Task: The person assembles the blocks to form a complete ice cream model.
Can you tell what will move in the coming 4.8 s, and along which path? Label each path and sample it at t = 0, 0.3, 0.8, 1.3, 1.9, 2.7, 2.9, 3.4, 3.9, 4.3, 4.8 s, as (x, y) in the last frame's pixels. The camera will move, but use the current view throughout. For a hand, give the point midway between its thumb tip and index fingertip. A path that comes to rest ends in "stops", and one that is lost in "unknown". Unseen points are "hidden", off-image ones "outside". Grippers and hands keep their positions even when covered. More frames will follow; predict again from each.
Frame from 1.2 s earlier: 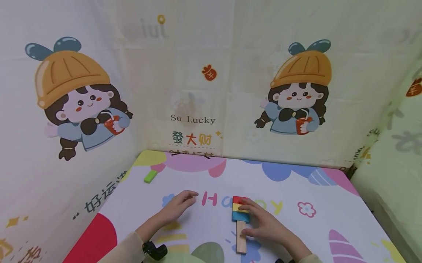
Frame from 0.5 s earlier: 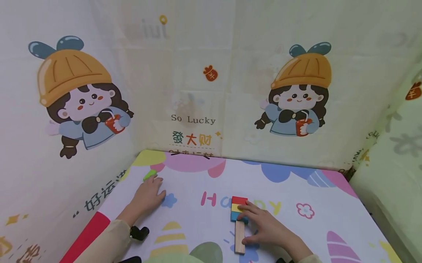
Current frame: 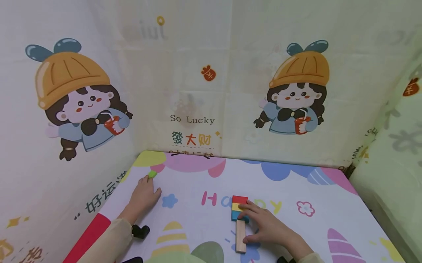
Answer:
green rectangular block: (151, 175) (150, 175) (154, 176) (166, 176) (185, 177) (208, 180) (214, 181) (225, 183) (233, 186) stops
left hand: (152, 186) (152, 186) (157, 187) (167, 187) (186, 188) (209, 190) (213, 191) (223, 193) (231, 196) (233, 195) (226, 187)
right hand: (240, 235) (240, 235) (240, 235) (239, 234) (240, 235) (240, 235) (240, 235) (239, 235) (239, 235) (240, 230) (261, 188)

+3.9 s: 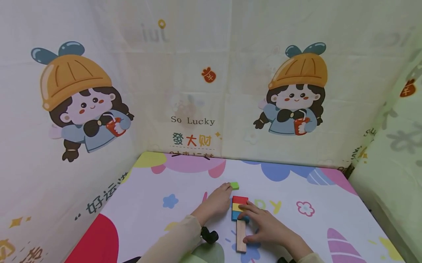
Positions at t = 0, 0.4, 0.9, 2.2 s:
left hand: (232, 196) (233, 195) (226, 187) (231, 192)
right hand: (240, 234) (240, 229) (261, 187) (255, 190)

